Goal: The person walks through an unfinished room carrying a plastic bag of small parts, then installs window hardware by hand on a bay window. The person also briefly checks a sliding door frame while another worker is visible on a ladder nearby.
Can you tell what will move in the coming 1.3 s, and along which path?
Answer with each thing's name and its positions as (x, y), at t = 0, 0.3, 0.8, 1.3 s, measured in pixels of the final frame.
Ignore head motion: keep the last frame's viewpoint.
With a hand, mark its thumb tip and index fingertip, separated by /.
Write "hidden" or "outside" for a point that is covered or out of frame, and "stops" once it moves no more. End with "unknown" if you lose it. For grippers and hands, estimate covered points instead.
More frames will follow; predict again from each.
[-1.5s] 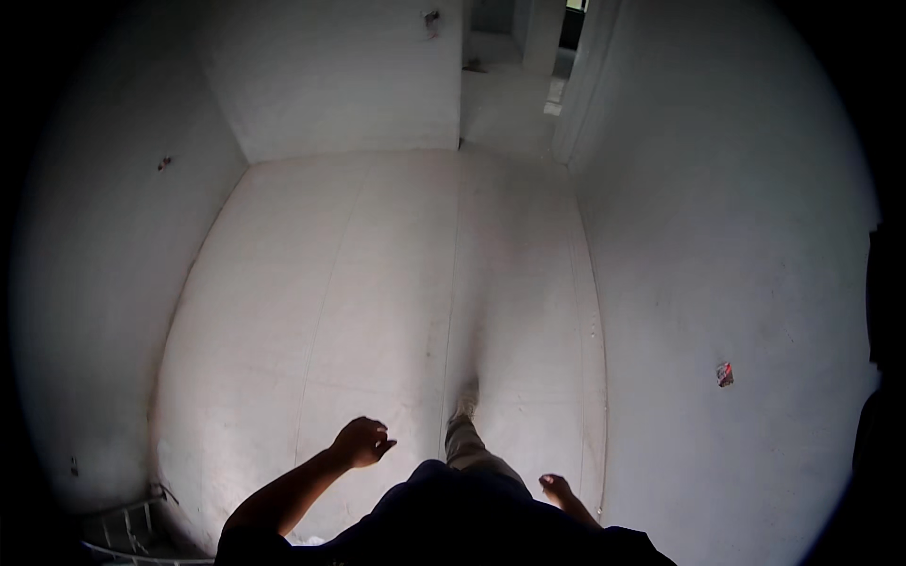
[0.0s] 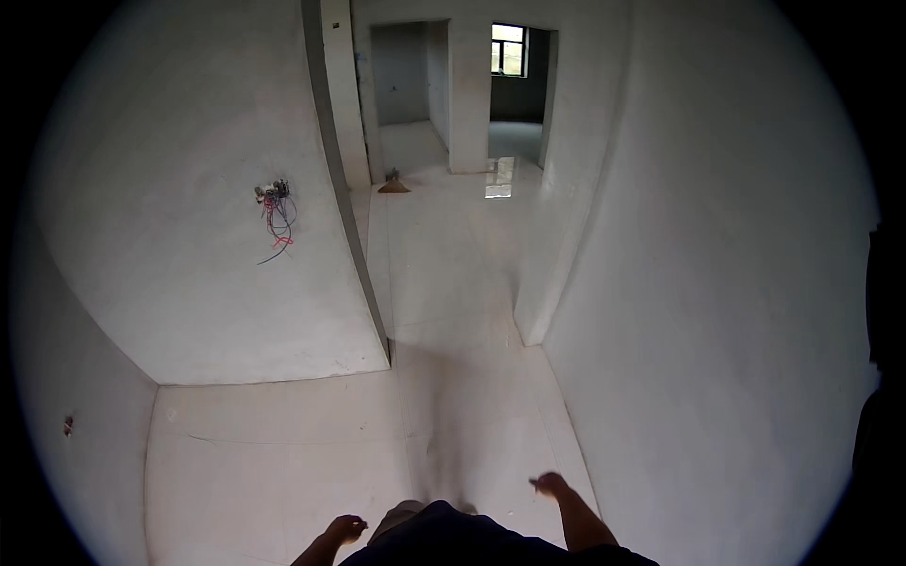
left hand: (363, 526)/(361, 527) (348, 492)/(343, 498) (355, 362)/(351, 365) (370, 462)/(373, 472)
right hand: (521, 486)/(533, 495) (515, 404)/(524, 417) (494, 394)/(498, 401) (386, 185)/(387, 176)

